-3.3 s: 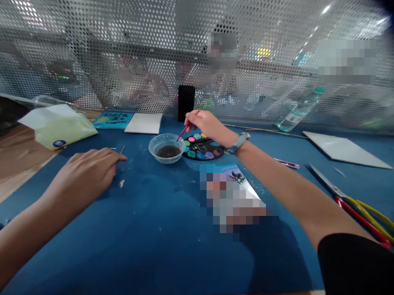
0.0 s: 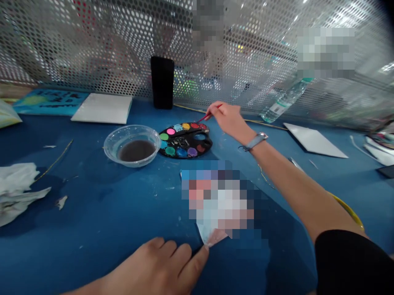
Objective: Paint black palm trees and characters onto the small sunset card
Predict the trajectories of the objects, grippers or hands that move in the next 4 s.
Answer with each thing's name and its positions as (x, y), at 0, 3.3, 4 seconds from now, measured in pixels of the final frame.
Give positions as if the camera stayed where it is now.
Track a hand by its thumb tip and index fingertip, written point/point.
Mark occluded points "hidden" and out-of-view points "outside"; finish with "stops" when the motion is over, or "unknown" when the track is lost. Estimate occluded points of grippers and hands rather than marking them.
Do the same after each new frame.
red paintbrush: (208, 116) (226, 212) (228, 209)
left hand: (197, 285)/(208, 255) (193, 273)/(208, 255) (196, 279)/(210, 254)
right hand: (212, 107)/(207, 120) (230, 218)/(219, 220) (233, 213)/(219, 209)

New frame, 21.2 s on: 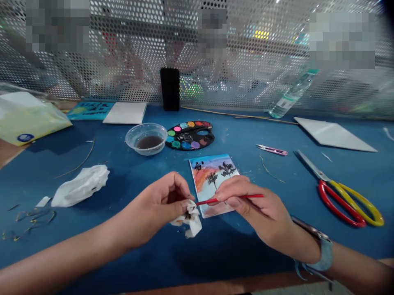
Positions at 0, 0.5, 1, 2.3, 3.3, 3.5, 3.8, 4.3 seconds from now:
red paintbrush: (229, 198) (240, 168) (176, 110) (148, 140) (224, 129) (220, 129) (224, 131) (232, 132)
large crumpled white tissue: (81, 186) (81, 186) (81, 186) (128, 171) (79, 167) stops
right hand: (229, 201)/(216, 199) (243, 164)/(235, 167) (172, 107)/(172, 116) (141, 136)/(141, 143) (221, 124)/(221, 132) (220, 124)/(220, 132) (223, 127)/(220, 133) (235, 128)/(232, 132)

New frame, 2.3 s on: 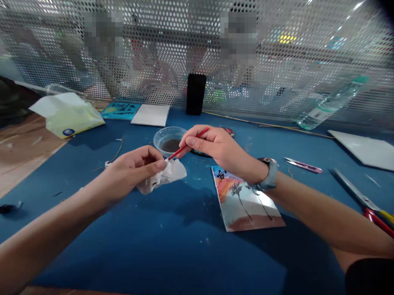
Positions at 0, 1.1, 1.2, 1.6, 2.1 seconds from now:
red paintbrush: (187, 145) (252, 137) (248, 137) (252, 139) (263, 142)
large crumpled white tissue: (163, 174) (121, 164) stops
right hand: (180, 141)/(180, 148) (250, 132)/(248, 140) (249, 132)/(247, 140) (252, 136)/(247, 141) (267, 138)/(264, 142)

